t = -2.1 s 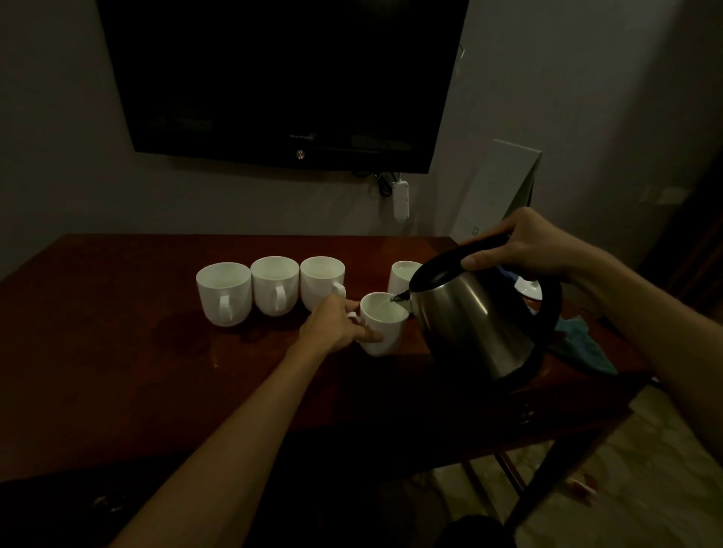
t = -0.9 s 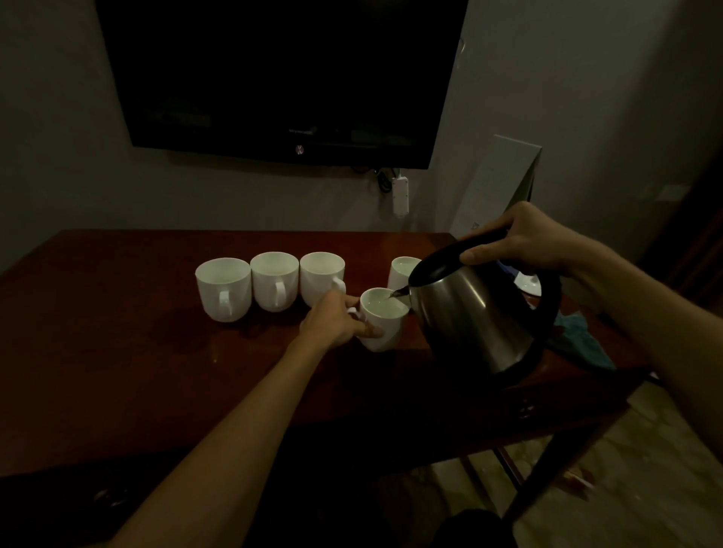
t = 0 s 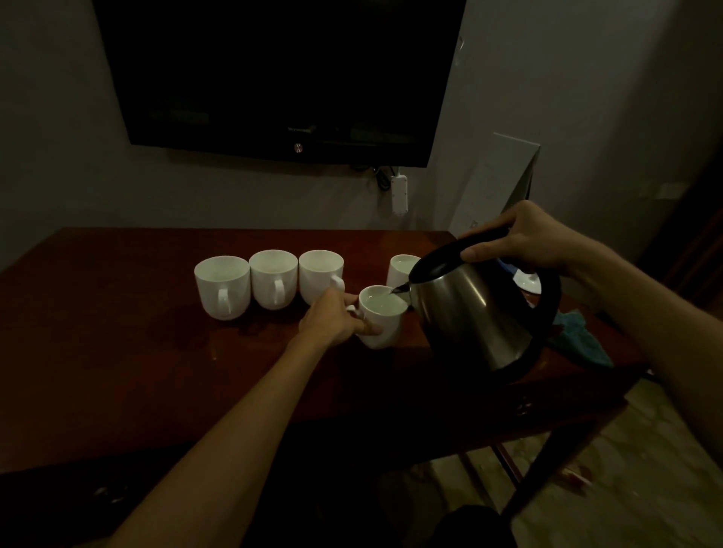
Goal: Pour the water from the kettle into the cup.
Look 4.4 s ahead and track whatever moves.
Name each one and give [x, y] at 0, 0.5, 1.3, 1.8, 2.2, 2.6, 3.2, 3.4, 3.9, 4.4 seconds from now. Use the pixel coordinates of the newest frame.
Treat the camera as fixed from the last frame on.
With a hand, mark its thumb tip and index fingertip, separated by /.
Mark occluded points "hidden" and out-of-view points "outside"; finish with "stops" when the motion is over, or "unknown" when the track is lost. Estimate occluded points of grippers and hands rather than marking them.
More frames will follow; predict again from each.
steel kettle with black handle: [480, 310] [470, 321] [475, 321] [475, 318] [474, 319] [473, 321] [469, 322] [466, 322] [457, 317] [450, 310]
white ceramic mug: [382, 316] [379, 312] [368, 288] [367, 278] stops
white ceramic mug: [321, 276] [321, 276] [321, 276] [321, 276] [321, 276] [321, 276] [328, 302] [330, 310] [351, 318] [352, 318]
left hand: [378, 331]/[368, 306] [384, 324]/[361, 303] [388, 296]/[351, 289] [389, 283]/[345, 278] [384, 286]/[351, 280] [355, 289]/[327, 279] [346, 299]/[306, 282] [344, 310]/[315, 292] [353, 328]/[340, 298] [350, 329]/[339, 301]
right hand: [474, 252]/[467, 244] [504, 291]/[508, 265] [505, 294]/[518, 263] [508, 296]/[519, 265] [506, 295]/[517, 265] [506, 295]/[517, 264] [505, 297]/[513, 267] [501, 292]/[508, 265] [466, 266]/[459, 246] [443, 254]/[436, 241]

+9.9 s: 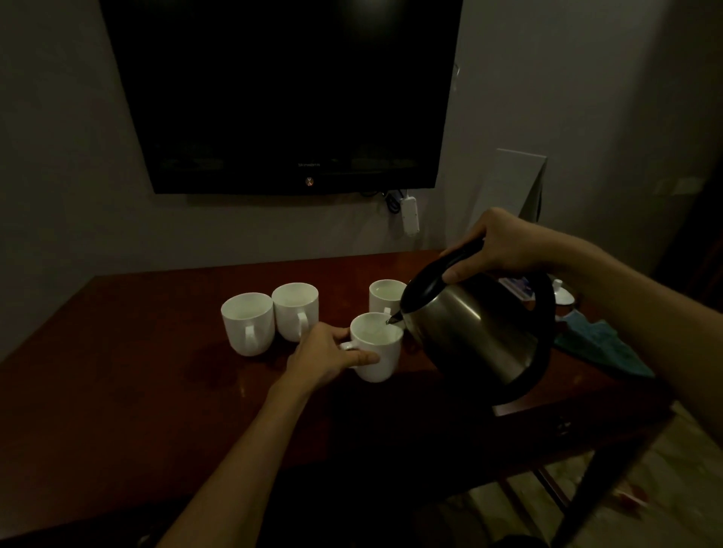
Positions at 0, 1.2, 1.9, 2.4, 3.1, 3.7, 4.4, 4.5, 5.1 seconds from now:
steel kettle with black handle: [476, 325] [477, 325] [476, 325] [476, 325] [476, 323] [476, 323] [476, 324] [476, 330] [480, 346]
right hand: [449, 272]/[446, 267] [449, 271]/[450, 267] [448, 272]/[443, 266] [445, 270]/[445, 266] [444, 270]/[442, 265] [446, 270]/[441, 265] [450, 272]/[450, 269] [454, 275]/[449, 269] [496, 306]/[494, 277]

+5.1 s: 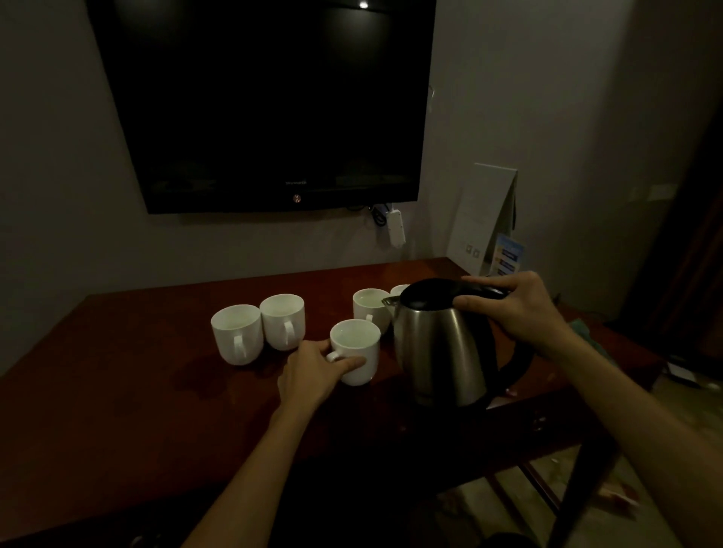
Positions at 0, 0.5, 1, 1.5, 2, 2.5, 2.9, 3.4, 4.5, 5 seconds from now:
white ceramic mug: [355, 351] [339, 343] [335, 324] [334, 316] stops
white ceramic mug: [282, 322] [282, 322] [282, 322] [282, 322] [283, 320] [285, 334] [313, 359] [349, 367] stops
left hand: [363, 357]/[347, 351] [355, 345]/[332, 349] [353, 325]/[329, 334] [348, 314]/[325, 323] [304, 327]/[272, 323] [310, 338]/[266, 332] [332, 366]/[296, 347] [351, 384]/[333, 352] [354, 386]/[336, 358] [350, 386]/[337, 358]
right hand: [461, 306]/[460, 281] [462, 319]/[475, 291] [467, 317]/[475, 290] [468, 317]/[475, 289] [467, 320]/[475, 289] [463, 318]/[472, 290] [465, 319]/[471, 290] [446, 300]/[440, 280] [414, 287]/[409, 279] [413, 287]/[409, 279]

